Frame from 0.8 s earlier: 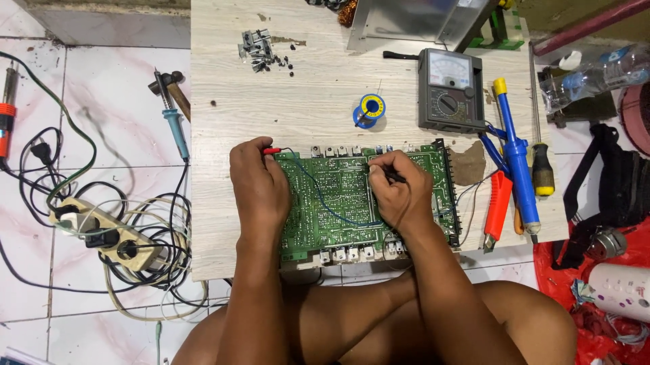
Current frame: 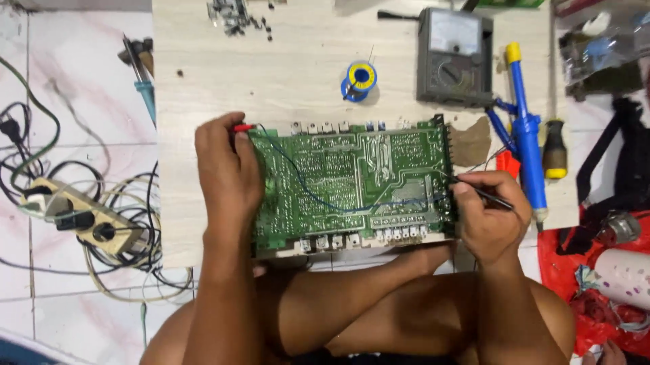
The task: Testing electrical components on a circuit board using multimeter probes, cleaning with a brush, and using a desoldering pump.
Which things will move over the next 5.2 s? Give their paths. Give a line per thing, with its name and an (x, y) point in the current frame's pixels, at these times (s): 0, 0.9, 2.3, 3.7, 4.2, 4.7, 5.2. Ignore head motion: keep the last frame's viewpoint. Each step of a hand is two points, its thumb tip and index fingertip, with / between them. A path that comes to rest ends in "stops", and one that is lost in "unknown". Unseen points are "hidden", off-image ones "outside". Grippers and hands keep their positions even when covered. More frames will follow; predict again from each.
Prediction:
red test probe: (243, 128) (237, 136) stops
black test probe: (485, 195) (389, 195) (388, 201) (377, 213) (374, 217) (376, 218) (367, 218)
right hand: (462, 186)/(466, 179) (369, 193)/(369, 183) (368, 199)/(365, 191) (359, 210)/(354, 199) (356, 213)/(351, 203) (356, 214)/(352, 204) (349, 217)/(344, 205)

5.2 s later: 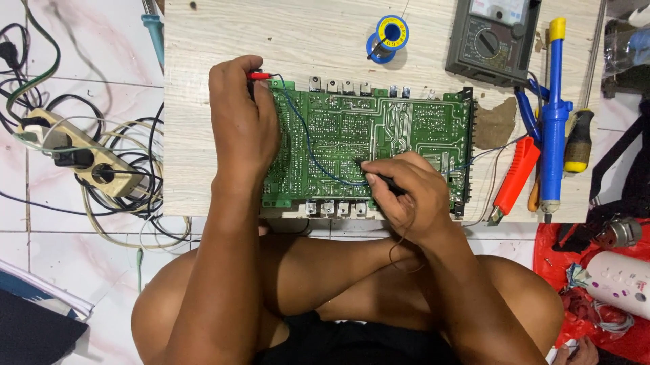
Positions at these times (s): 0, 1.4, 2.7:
red test probe: (259, 76) (249, 294) (374, 267)
black test probe: (390, 182) (535, 313) (489, 274)
left hand: (259, 84)/(258, 61) (257, 284)/(266, 297) (406, 255)/(418, 229)
right hand: (370, 179)/(367, 165) (522, 298)/(528, 293) (465, 268)/(481, 256)

